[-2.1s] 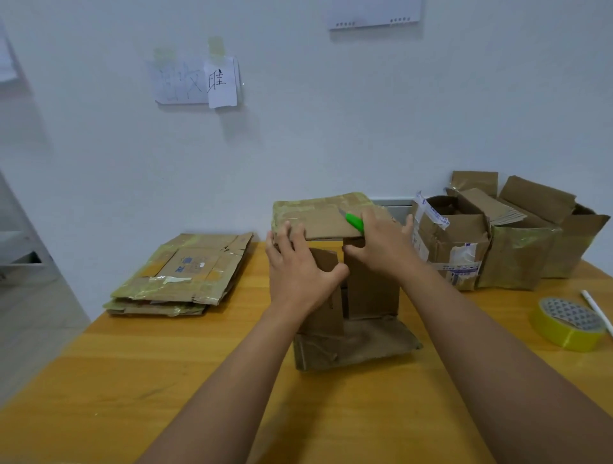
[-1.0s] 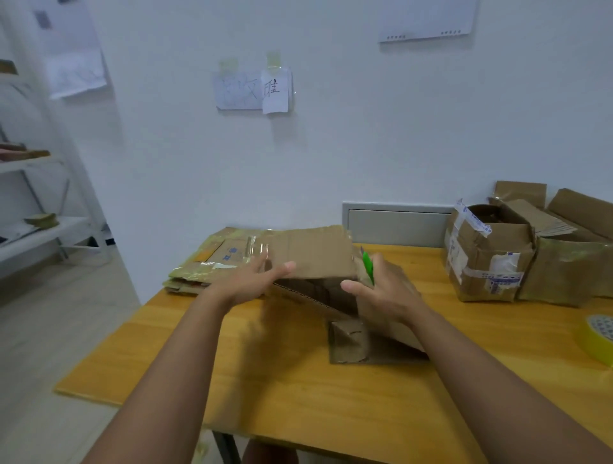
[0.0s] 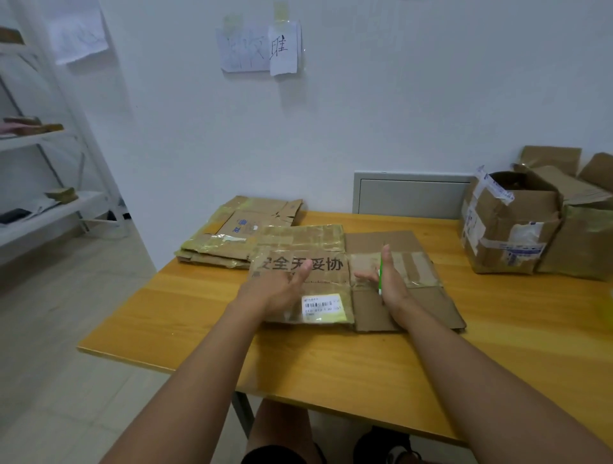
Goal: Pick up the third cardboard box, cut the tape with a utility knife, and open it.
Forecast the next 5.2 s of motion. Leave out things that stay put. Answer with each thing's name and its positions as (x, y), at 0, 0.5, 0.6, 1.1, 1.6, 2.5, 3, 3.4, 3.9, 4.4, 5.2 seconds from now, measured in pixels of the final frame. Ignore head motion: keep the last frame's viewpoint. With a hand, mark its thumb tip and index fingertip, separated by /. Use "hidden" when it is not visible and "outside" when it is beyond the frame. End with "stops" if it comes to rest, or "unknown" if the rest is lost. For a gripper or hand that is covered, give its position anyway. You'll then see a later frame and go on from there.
cardboard box with black Chinese lettering: (347, 279) (346, 279) (346, 281) (351, 280) (347, 275) (334, 238) (256, 205) (246, 240) (247, 240) (241, 240) (234, 254)
green utility knife: (380, 281) (347, 285) (346, 287) (344, 291) (383, 268) (414, 233) (293, 212) (264, 245) (264, 252) (271, 244) (314, 253)
left hand: (312, 264)/(296, 282) (333, 311)/(314, 281) (330, 312)/(313, 279) (320, 307)/(296, 276) (305, 285)/(273, 261) (244, 235)/(235, 235) (200, 245)/(186, 246) (231, 264)/(218, 266) (226, 282)/(237, 242) (230, 254)/(237, 249) (267, 238)/(251, 224)
right hand: (386, 245)/(374, 252) (332, 294)/(349, 274) (330, 294)/(347, 271) (332, 293)/(354, 269) (375, 267)/(387, 266) (411, 238)/(426, 238) (288, 213)/(293, 216) (263, 247)/(263, 261) (257, 254)/(264, 241) (264, 244)/(272, 251) (309, 254)/(317, 252)

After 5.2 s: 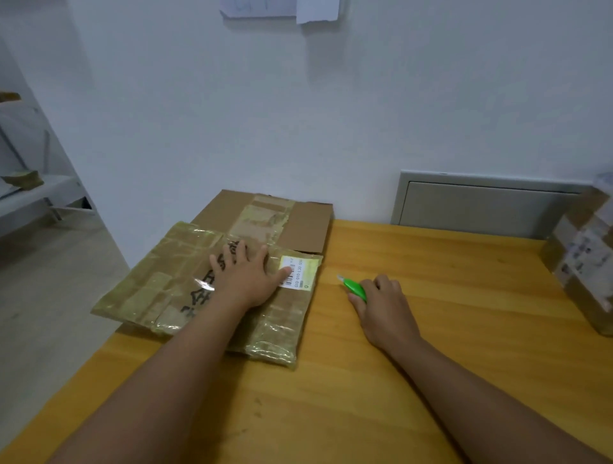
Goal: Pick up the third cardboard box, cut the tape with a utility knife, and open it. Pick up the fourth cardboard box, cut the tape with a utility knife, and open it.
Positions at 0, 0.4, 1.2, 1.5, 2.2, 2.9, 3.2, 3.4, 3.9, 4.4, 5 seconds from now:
green utility knife: (355, 289) (373, 282) outside outside outside (607, 329) outside outside (569, 324) (593, 328) (565, 307)
small cardboard box with white and blue tape: (584, 256) (584, 256) (584, 256) (586, 258) (485, 290) (450, 294) (452, 288) (446, 265) (427, 267) (442, 270) (443, 264)
left hand: (289, 266)/(264, 241) (288, 271)/(260, 264) outside outside (548, 307)/(523, 253) (462, 302)/(423, 264) (487, 337)/(465, 284) (459, 312)/(427, 273) (466, 331)/(428, 284) (508, 274)/(497, 239) (515, 281)/(507, 232)
right hand: (351, 292)/(358, 286) (371, 286)/(369, 288) outside outside outside outside/(609, 305) outside outside (572, 330)/(545, 314) (595, 331)/(573, 302) (560, 309)/(566, 284)

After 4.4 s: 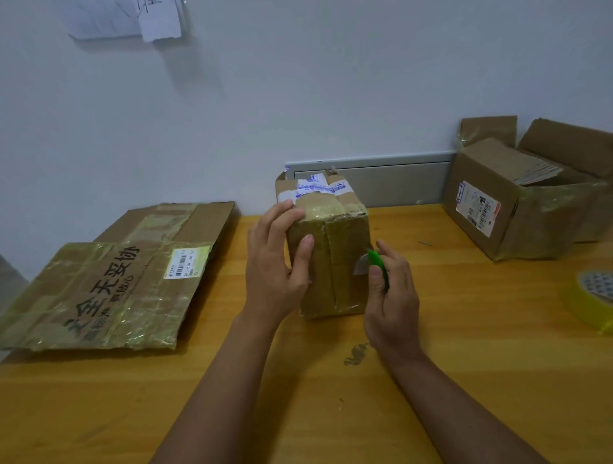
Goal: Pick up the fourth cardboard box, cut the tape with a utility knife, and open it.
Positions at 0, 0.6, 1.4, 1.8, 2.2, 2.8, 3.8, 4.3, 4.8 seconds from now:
green utility knife: (378, 265) (348, 253) (345, 250) (345, 245) (343, 246) (351, 262) (352, 277) (351, 275) (354, 290)
small cardboard box with white and blue tape: (324, 244) (321, 239) (321, 239) (320, 238) (320, 239) (323, 239) (322, 232) stops
left hand: (307, 237)/(300, 211) (314, 241)/(298, 204) (319, 239)/(306, 210) (320, 240)/(305, 210) (320, 239)/(305, 210) (328, 245)/(308, 204) (327, 235)/(307, 194) stops
right hand: (375, 267)/(370, 249) (343, 255)/(348, 236) (345, 254)/(351, 238) (346, 251)/(352, 235) (346, 254)/(350, 238) (354, 265)/(356, 253) (352, 294)/(356, 289) (352, 289)/(356, 289) (359, 291)/(360, 290)

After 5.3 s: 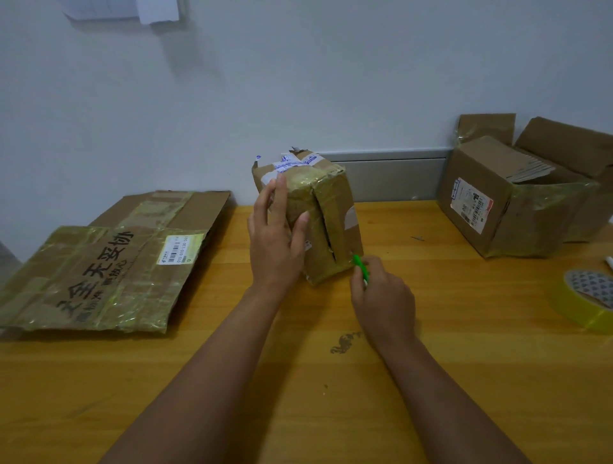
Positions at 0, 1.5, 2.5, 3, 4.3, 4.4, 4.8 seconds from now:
green utility knife: (361, 267) (338, 260) (348, 267) (343, 244) (344, 245) (341, 246) (333, 240)
small cardboard box with white and blue tape: (309, 215) (301, 192) (251, 199) (293, 211) (320, 212) (319, 211) (320, 221)
left hand: (303, 211)/(277, 175) (305, 262)/(291, 218) (273, 237)/(240, 211) (309, 243)/(280, 219) (301, 250)/(259, 204) (292, 241)/(260, 197) (299, 238)/(277, 193)
right hand: (358, 268)/(361, 262) (334, 258)/(334, 253) (350, 265)/(355, 275) (335, 243)/(330, 239) (338, 244)/(332, 227) (336, 245)/(328, 230) (328, 237)/(328, 228)

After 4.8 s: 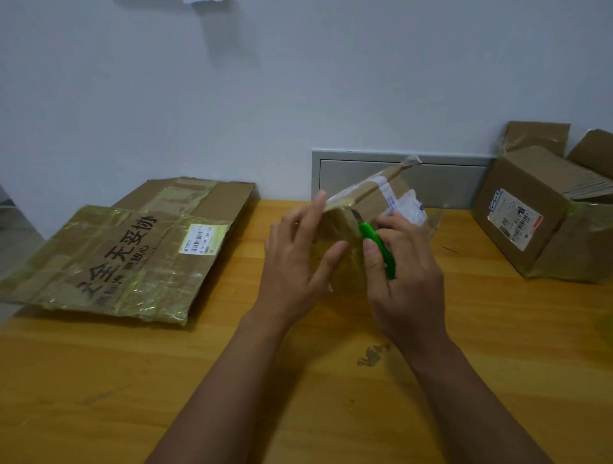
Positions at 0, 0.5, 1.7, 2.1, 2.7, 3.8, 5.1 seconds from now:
green utility knife: (376, 246) (353, 254) (322, 223) (322, 224) (336, 228) (349, 190) (362, 222)
small cardboard box with white and blue tape: (364, 225) (359, 216) (347, 209) (348, 210) (324, 203) (312, 210) (347, 219)
left hand: (340, 240)/(320, 190) (330, 242)/(304, 207) (309, 254)/(278, 197) (310, 253)/(279, 194) (300, 247)/(277, 185) (300, 250)/(261, 195) (323, 263)/(299, 204)
right hand: (372, 242)/(370, 233) (348, 250)/(347, 238) (324, 234)/(323, 223) (327, 235)/(323, 223) (341, 235)/(338, 217) (329, 193)/(316, 200) (348, 217)/(345, 188)

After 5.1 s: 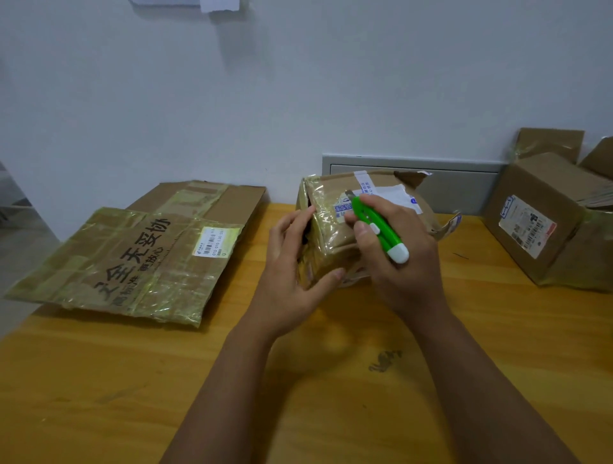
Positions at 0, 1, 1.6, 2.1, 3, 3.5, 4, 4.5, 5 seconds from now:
green utility knife: (377, 228) (364, 245) (369, 245) (375, 261) (389, 253) (380, 273) (370, 278) (374, 259) (409, 272)
small cardboard box with white and blue tape: (362, 225) (365, 221) (366, 222) (367, 223) (321, 229) (322, 233) (331, 235) (348, 236) (337, 244)
left hand: (337, 268)/(314, 209) (344, 274)/(322, 221) (346, 275)/(321, 223) (343, 270)/(318, 220) (336, 277)/(353, 240) (304, 240)/(256, 221) (329, 261)/(277, 199) (341, 256)/(316, 209) (323, 253)/(327, 205)
right hand: (364, 223)/(361, 194) (347, 236)/(343, 227) (352, 236)/(348, 228) (354, 253)/(353, 249) (360, 231)/(362, 199) (359, 258)/(355, 237) (353, 266)/(365, 247) (355, 246)/(368, 223) (389, 254)/(396, 237)

